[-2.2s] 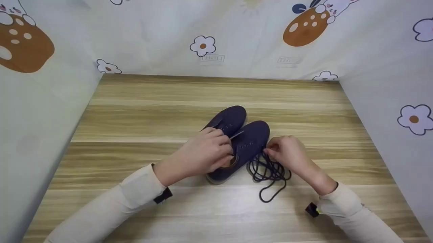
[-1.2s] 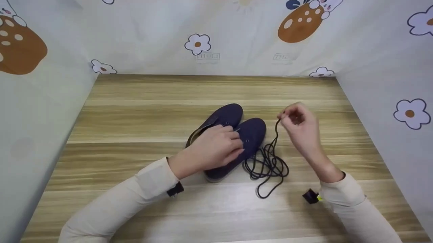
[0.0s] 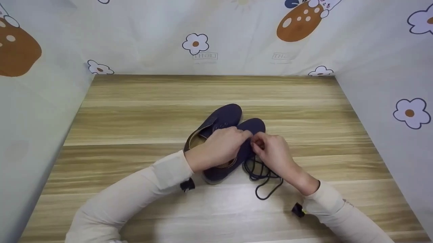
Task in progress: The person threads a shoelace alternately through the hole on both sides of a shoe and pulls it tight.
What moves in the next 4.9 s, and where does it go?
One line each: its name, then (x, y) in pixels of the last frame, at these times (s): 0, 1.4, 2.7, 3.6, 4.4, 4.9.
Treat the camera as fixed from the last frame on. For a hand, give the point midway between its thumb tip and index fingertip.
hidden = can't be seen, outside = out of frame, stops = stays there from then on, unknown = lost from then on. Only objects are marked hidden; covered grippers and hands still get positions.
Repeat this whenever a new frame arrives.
left hand: (242, 143) (234, 91) (230, 134) (230, 124) (228, 130) (220, 83)
right hand: (249, 144) (250, 137) (237, 136) (240, 133) (244, 134) (246, 132)

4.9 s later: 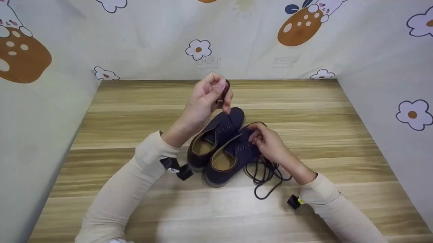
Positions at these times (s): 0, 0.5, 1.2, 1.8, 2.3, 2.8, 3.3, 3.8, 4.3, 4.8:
black shoelace: (261, 167) (240, 132) (248, 152) (254, 165) (255, 168) (254, 169) (256, 170) stops
left hand: (222, 87) (202, 68) unknown
right hand: (249, 135) (248, 136) (250, 142) (251, 147) (247, 145) (242, 147) (244, 148) stops

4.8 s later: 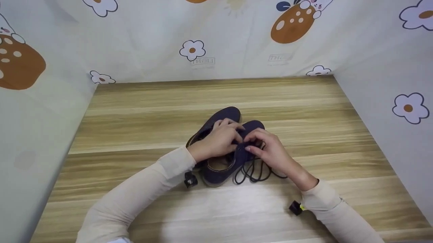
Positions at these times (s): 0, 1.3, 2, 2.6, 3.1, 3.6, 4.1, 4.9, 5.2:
black shoelace: (253, 168) (253, 169) (253, 169) (252, 169) (251, 168) (251, 169) (256, 168) (263, 162) (263, 161)
left hand: (239, 149) (223, 159) (224, 145) (222, 162) (199, 163) (221, 152) (222, 159) (232, 153) (228, 138)
right hand: (242, 147) (241, 146) (241, 146) (241, 146) (241, 146) (241, 145) (247, 141) (262, 118) (254, 113)

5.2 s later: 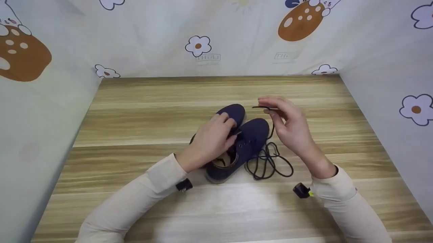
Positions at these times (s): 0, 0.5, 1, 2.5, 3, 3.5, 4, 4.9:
left hand: (232, 135) (231, 136) (229, 137) (236, 135) (238, 137) (238, 123) (212, 164) (224, 137)
right hand: (260, 110) (243, 119) (237, 121) (235, 130) (234, 126) (233, 126) (231, 126) (235, 132)

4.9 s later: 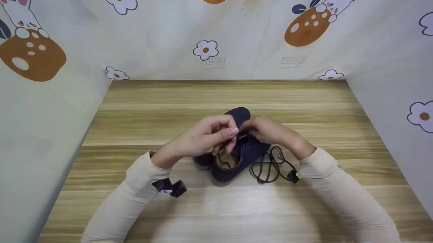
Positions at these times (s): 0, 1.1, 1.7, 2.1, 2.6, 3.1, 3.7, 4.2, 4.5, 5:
black shoelace: (268, 164) (269, 167) (269, 167) (270, 169) (269, 171) (267, 175) (268, 171) stops
left hand: (230, 138) (225, 181) (230, 149) (230, 138) (230, 138) (235, 139) (237, 154) (240, 153) (241, 159) (241, 156)
right hand: (240, 134) (240, 135) (244, 131) (249, 137) (245, 146) (235, 149) (240, 135) (243, 133) (245, 132) (243, 139)

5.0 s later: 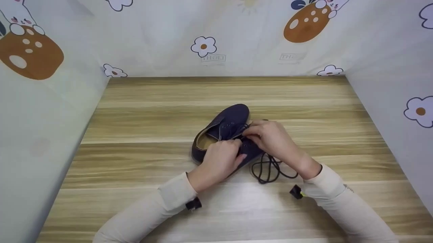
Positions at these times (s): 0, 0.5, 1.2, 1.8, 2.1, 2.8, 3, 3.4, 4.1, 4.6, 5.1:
left hand: (239, 154) (244, 158) (242, 158) (247, 153) (248, 151) (247, 157) (236, 160) (231, 183) (238, 151) (237, 157) (222, 148)
right hand: (241, 138) (245, 145) (242, 145) (245, 146) (247, 145) (252, 137) (250, 140) stops

